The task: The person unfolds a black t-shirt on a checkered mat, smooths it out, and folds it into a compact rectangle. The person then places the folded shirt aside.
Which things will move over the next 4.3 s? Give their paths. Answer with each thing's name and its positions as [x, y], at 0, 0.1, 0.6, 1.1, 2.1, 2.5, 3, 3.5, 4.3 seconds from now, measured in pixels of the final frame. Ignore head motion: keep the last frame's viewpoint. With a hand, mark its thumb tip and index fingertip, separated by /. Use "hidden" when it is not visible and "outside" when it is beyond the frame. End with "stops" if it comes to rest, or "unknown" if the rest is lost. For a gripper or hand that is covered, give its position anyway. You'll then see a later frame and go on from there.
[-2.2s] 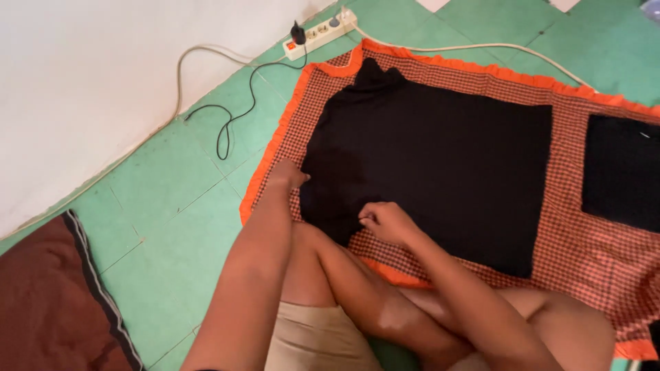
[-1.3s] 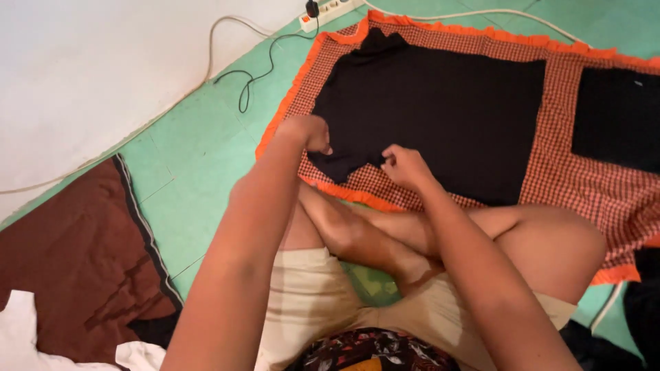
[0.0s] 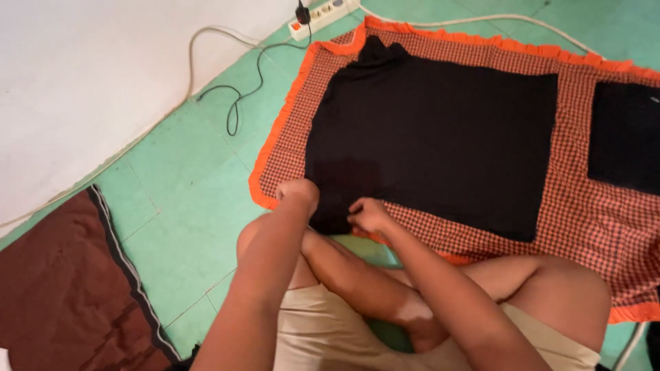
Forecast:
left hand: [307, 212]/[304, 203] [308, 232]/[300, 218] [325, 144]/[325, 122] [341, 149]/[334, 134] [362, 196]/[374, 185] [363, 204]/[370, 194] [355, 150]/[356, 127] [347, 124]/[332, 104] [411, 171]/[405, 136]
right hand: [347, 221]/[349, 212] [351, 222]/[351, 216] [341, 191]/[339, 167] [382, 198]/[380, 189] [526, 232]/[521, 230] [524, 242]/[522, 236] [482, 194]/[499, 170] [431, 177]/[458, 146] [486, 177]/[513, 156]

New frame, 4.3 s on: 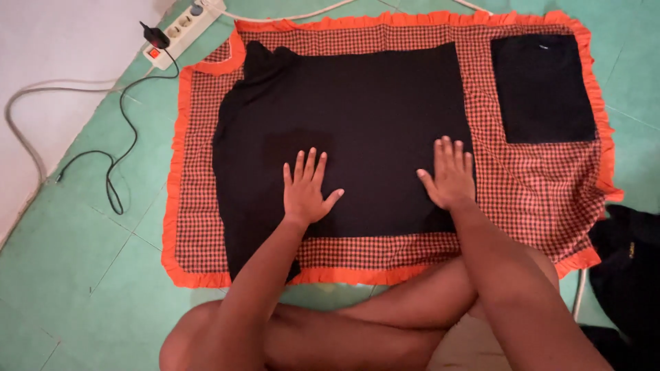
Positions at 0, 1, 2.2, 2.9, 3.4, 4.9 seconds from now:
left hand: [343, 193]/[324, 155] [375, 211]/[374, 179] [404, 236]/[399, 223] [407, 238]/[405, 228] [347, 185]/[327, 155] [321, 157]/[299, 128]
right hand: [419, 172]/[438, 142] [426, 201]/[433, 173] [471, 229]/[473, 225] [459, 229]/[470, 223] [364, 191]/[382, 152] [402, 170]/[432, 142]

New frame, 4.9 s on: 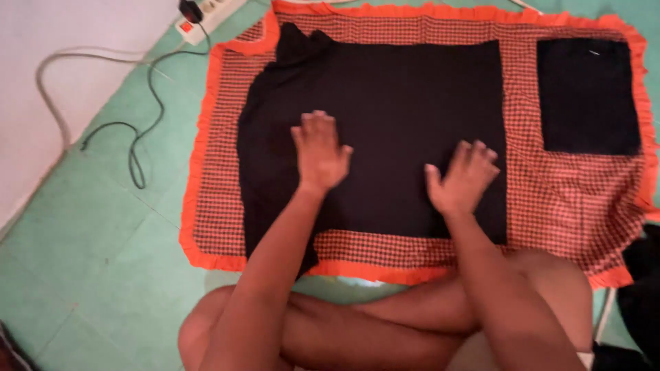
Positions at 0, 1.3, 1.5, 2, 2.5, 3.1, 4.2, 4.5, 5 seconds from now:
left hand: [348, 149]/[330, 117] [348, 232]/[344, 221] [344, 231]/[343, 218] [447, 248]/[453, 232] [455, 234]/[453, 230] [455, 241]/[453, 232] [351, 211]/[345, 212] [314, 204]/[313, 203] [269, 175]/[241, 159]
right hand: [430, 168]/[465, 143] [445, 214]/[453, 226] [483, 220]/[485, 231] [488, 235]/[489, 238] [480, 232]/[488, 226] [502, 225]/[499, 219] [449, 235]/[459, 227] [399, 213]/[399, 213] [391, 210]/[396, 216]

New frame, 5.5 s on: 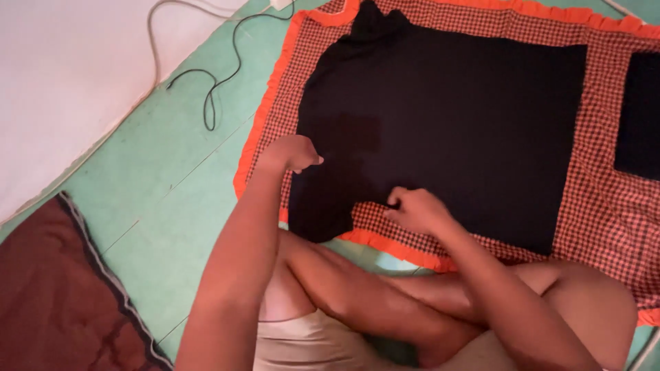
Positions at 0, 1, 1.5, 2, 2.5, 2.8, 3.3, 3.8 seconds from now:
left hand: [324, 158]/[311, 166] [309, 182]/[313, 174] [296, 173]/[303, 162] [290, 174]/[301, 154] [297, 158]/[295, 138] [303, 153]/[289, 149] [301, 151]/[291, 151] [289, 148]/[284, 145]
right hand: [387, 212]/[392, 203] [344, 206]/[345, 205] [317, 227]/[318, 177] [298, 222]/[294, 186] [297, 220]/[291, 203] [299, 190]/[298, 187] [308, 180]/[304, 163] [295, 200]/[294, 184]

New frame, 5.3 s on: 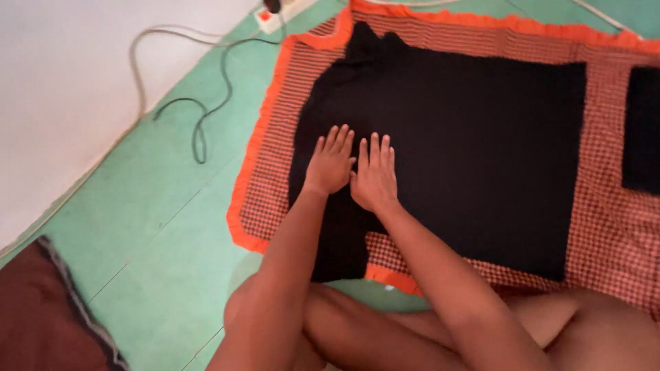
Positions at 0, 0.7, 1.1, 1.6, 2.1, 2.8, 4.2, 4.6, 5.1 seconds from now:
left hand: [354, 159]/[351, 132] [375, 157]/[364, 125] [449, 231]/[447, 179] [497, 254]/[505, 211] [402, 194]/[398, 158] [325, 154]/[306, 123] [368, 224]/[363, 219] [346, 213]/[344, 215] [311, 202]/[310, 196]
right hand: [351, 174]/[364, 141] [482, 191]/[518, 163] [508, 255]/[521, 181] [508, 266]/[529, 188] [521, 278]/[532, 191] [520, 276]/[532, 191] [454, 252]/[451, 241] [518, 246]/[518, 233] [557, 235]/[551, 229]

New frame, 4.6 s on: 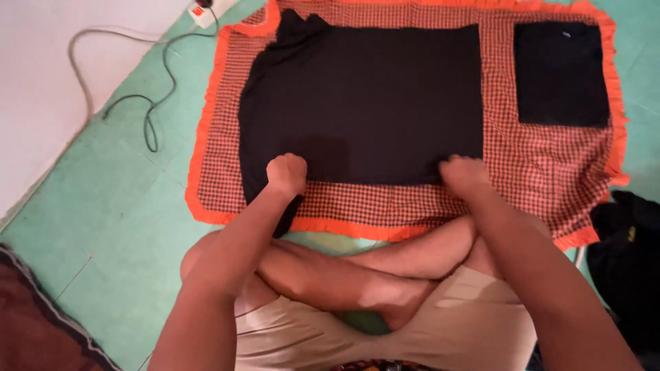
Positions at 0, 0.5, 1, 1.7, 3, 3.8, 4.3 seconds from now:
black t-shirt: [361, 108] [363, 102] [365, 93] [367, 87] [367, 86] [368, 84] [375, 85]
left hand: [295, 177]/[294, 179] [256, 165]/[257, 162] [247, 116]/[263, 106] [269, 80]/[277, 75] [346, 105]/[343, 102] [346, 102]/[340, 100] [404, 124]/[403, 115]
right hand: [448, 186]/[448, 175] [474, 168]/[470, 165] [481, 139]/[477, 137] [472, 117]/[473, 110] [472, 130]/[466, 108] [474, 125]/[473, 106] [429, 129]/[444, 100]

